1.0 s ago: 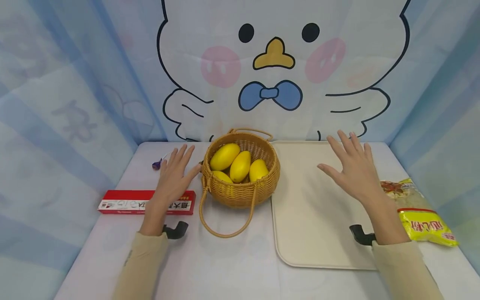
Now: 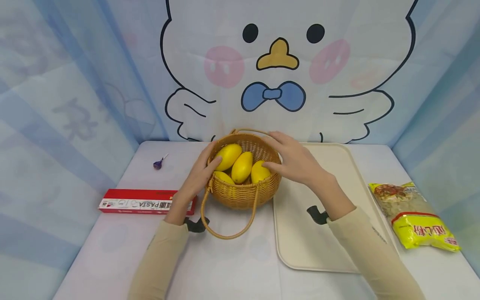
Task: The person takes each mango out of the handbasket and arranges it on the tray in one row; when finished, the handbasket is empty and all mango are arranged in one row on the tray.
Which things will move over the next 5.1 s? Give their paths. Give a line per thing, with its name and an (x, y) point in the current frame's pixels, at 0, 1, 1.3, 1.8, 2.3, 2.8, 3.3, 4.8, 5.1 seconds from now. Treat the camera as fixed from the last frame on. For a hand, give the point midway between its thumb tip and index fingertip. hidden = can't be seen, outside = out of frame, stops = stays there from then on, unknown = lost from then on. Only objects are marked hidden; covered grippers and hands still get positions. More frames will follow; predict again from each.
yellow mango: (241, 167) (241, 167) (238, 173) (239, 174) (240, 175) (240, 172) (241, 172) (267, 136) (277, 135)
right hand: (263, 151) (240, 168) (238, 170) (236, 172) (239, 173) (241, 173) (241, 171) (264, 136) (273, 135)

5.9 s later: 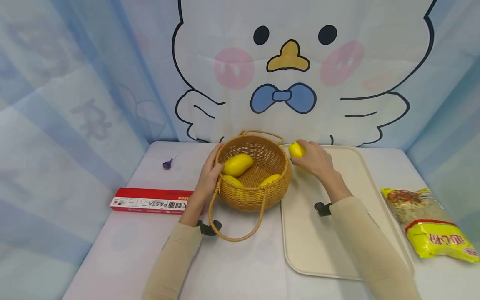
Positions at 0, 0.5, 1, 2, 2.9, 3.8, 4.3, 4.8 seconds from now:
yellow mango: (297, 151) (295, 153) (291, 153) (296, 163) stops
right hand: (296, 149) (297, 152) (291, 152) (297, 144) (261, 143) (239, 161) (240, 166) (238, 169)

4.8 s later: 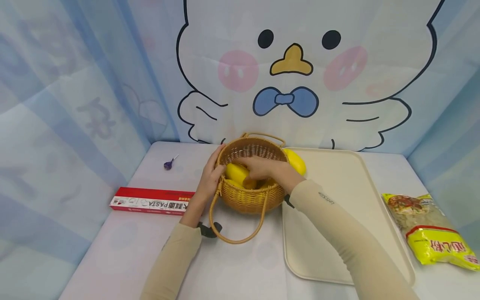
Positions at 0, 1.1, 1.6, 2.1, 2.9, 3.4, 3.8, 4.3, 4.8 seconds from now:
yellow mango: (237, 173) (239, 171) (245, 165) (260, 153) (296, 140) (312, 149) (313, 155) (314, 163) (317, 164)
right hand: (240, 171) (239, 168) (244, 163) (259, 151) (295, 136) (312, 145) (314, 150) (316, 157) (320, 156)

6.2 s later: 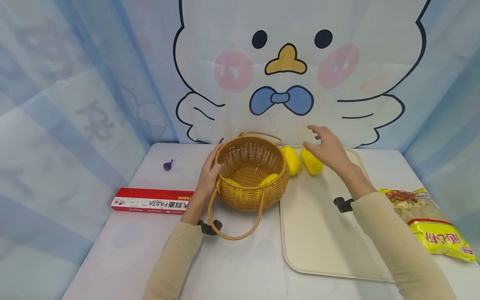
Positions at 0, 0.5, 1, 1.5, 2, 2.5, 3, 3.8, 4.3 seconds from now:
right hand: (306, 135) (287, 132) (262, 147) (241, 162) (231, 175) (232, 180) (232, 184) (234, 182) (237, 179)

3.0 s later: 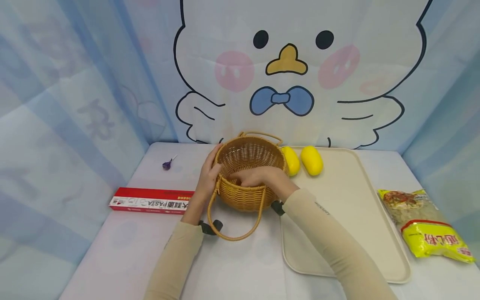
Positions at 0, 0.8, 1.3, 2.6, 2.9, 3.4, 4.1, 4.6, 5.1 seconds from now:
yellow mango: hidden (233, 183) (236, 181) (253, 163) (265, 153) (283, 146) (316, 142) (328, 145) (332, 154)
right hand: (232, 184) (234, 182) (237, 179) (256, 160) (266, 151) (281, 144) (312, 139) (326, 144) (330, 153)

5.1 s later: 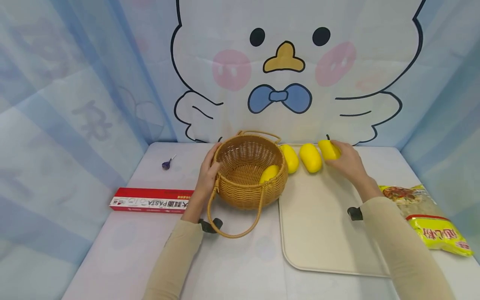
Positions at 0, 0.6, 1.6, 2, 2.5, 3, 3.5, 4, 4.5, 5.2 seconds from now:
right hand: (329, 150) (328, 155) (330, 153) (330, 148) (320, 142) (302, 141) (280, 145) (262, 156) (253, 165) (258, 172)

